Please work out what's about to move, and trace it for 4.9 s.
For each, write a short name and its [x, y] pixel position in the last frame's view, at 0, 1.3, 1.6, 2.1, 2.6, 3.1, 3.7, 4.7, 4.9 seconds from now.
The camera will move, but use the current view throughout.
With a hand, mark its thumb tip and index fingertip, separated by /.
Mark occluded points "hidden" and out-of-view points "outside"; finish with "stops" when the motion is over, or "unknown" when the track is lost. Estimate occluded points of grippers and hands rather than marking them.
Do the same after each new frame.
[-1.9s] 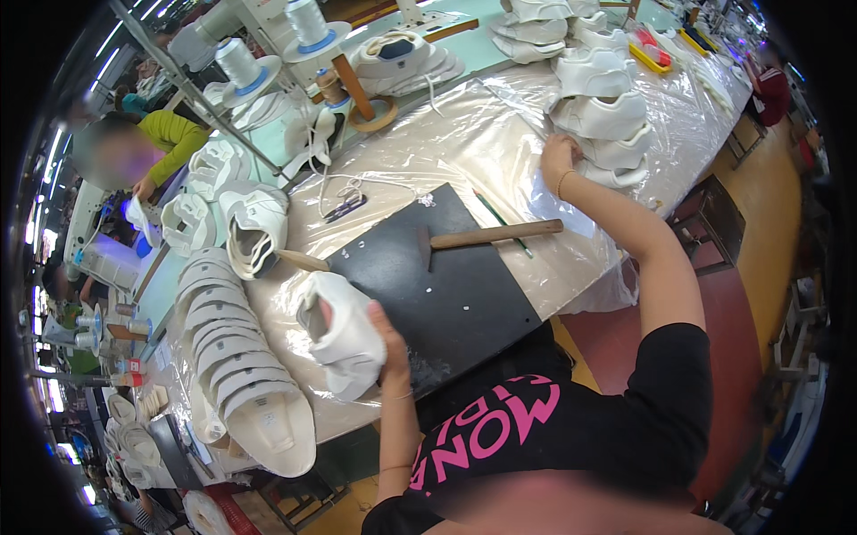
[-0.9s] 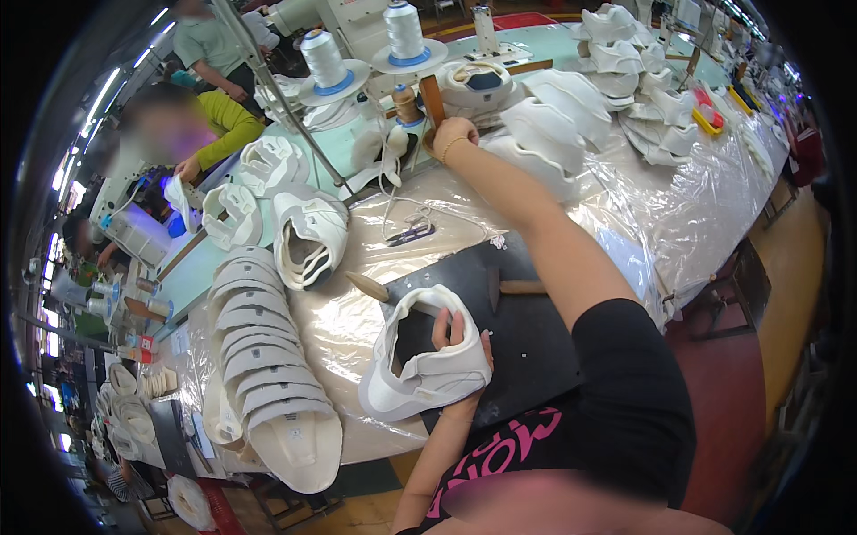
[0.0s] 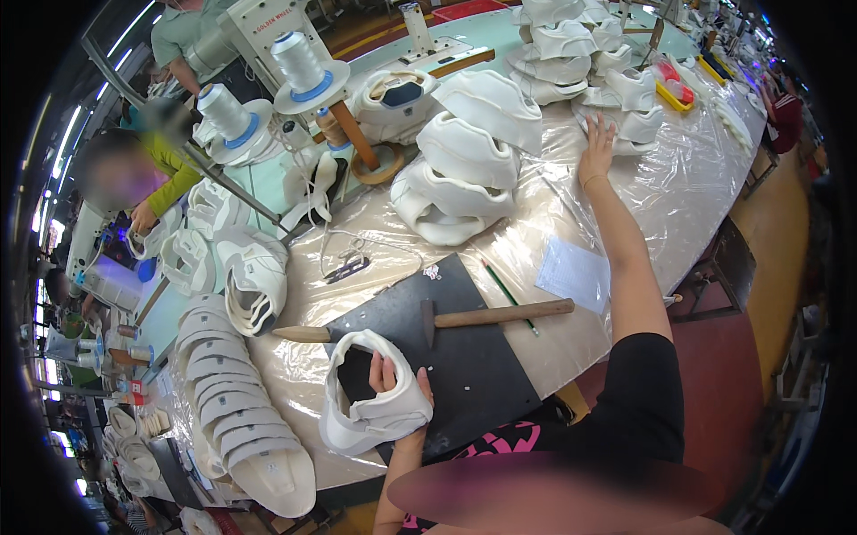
white shoe upper with navy heel patch: [372, 397] [315, 422] [300, 426] [313, 417] [344, 373] [295, 367] [337, 376] [363, 386] [356, 390]
short stack of white shoe uppers: [621, 115] [582, 216] stops
left hand: [420, 369]/[388, 355] [294, 440]/[282, 381] [265, 449]/[271, 374] [344, 424]/[290, 356] [375, 383]/[368, 355] [255, 392]/[257, 358] [367, 372]/[384, 355] [406, 407]/[400, 379] [311, 412]/[346, 379]
right hand: [588, 152]/[593, 142] [468, 325]/[453, 303] [358, 438]/[316, 417] [353, 415]/[353, 407] [339, 306]/[344, 295] [355, 329]/[355, 327] [339, 343]/[311, 317] [363, 363]/[370, 353] [347, 372]/[352, 356]

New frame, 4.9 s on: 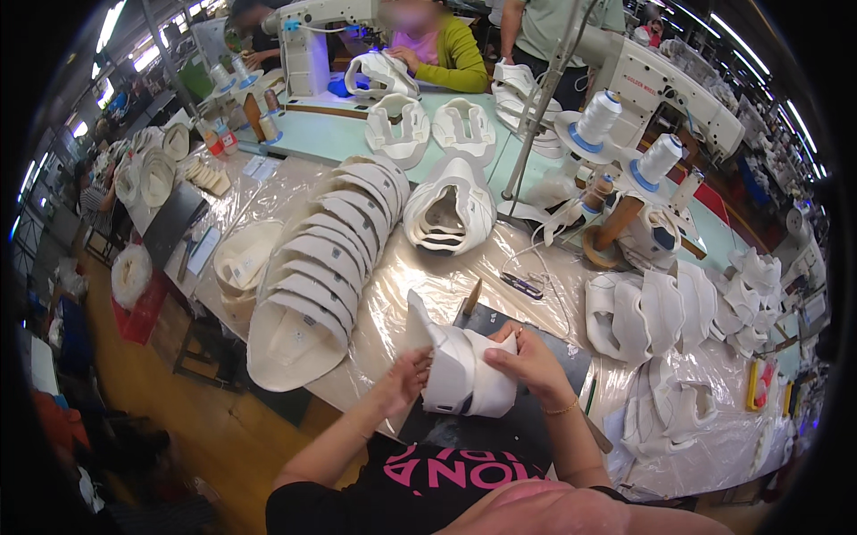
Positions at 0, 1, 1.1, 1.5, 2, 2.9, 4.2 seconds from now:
white shoe upper with navy heel patch: [462, 368] [431, 327] [434, 328] [439, 326] [442, 325] [438, 323] [445, 290]
left hand: [414, 347]/[446, 348] [439, 351]/[447, 337] [447, 358]/[455, 345] [456, 353]/[461, 338] [460, 348]/[465, 338] [444, 340]/[449, 328] [429, 254]/[446, 259]
right hand: [482, 354]/[491, 346] [455, 370]/[474, 359] [457, 365]/[474, 355] [469, 353]/[481, 348] [472, 338]/[483, 342] [468, 331]/[470, 339] [487, 269]/[480, 274]

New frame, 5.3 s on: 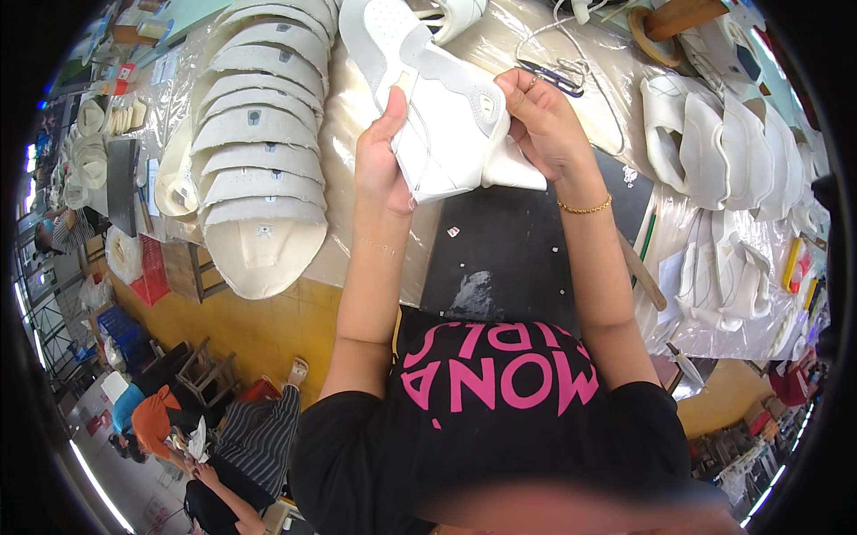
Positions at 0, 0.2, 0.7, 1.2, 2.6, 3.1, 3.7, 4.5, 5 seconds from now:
white shoe upper with navy heel patch: [439, 118] [438, 116] [437, 111] [445, 113] [466, 133] [484, 119] [445, 166] [465, 129] [419, 108]
left hand: [380, 92]/[432, 76] [378, 93]/[434, 76] [387, 95]/[444, 79] [402, 103]/[446, 79] [504, 193]/[499, 178] [459, 112]/[450, 73] [446, 183]/[429, 136] [466, 147]/[454, 94] [480, 145]/[469, 108]
right hand: [494, 77]/[484, 90] [499, 81]/[486, 91] [498, 90]/[490, 102] [492, 75]/[486, 87] [547, 136]/[528, 116] [557, 58]/[525, 63] [507, 90]/[502, 96] [494, 87]/[500, 93] [490, 44]/[478, 60]

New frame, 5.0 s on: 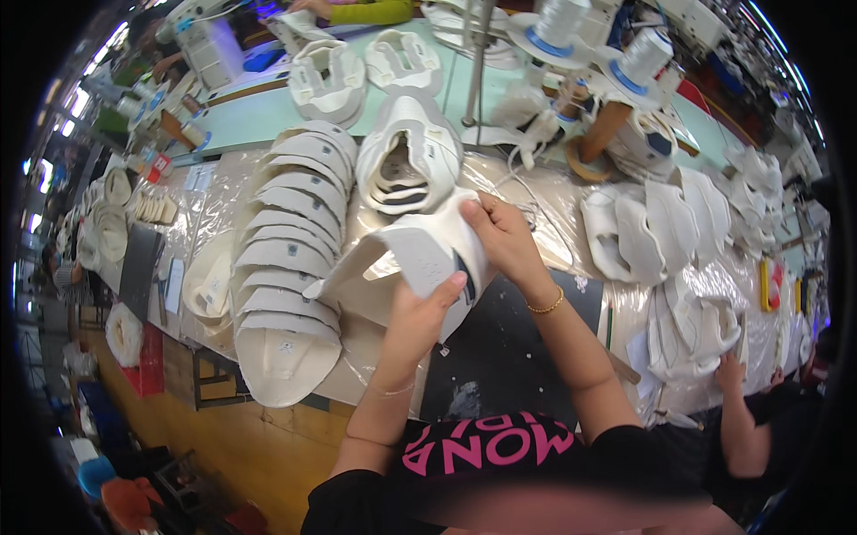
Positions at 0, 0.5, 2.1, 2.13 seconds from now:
white shoe upper with navy heel patch: [418, 254] [441, 261] [439, 271] [438, 271]
left hand: [460, 276]/[451, 252] [440, 255]/[442, 238] [441, 253]/[440, 233] [444, 252]/[440, 230]
right hand: [462, 204]/[455, 216] [466, 195]/[462, 210] [444, 197]/[448, 214] [445, 196]/[450, 213]

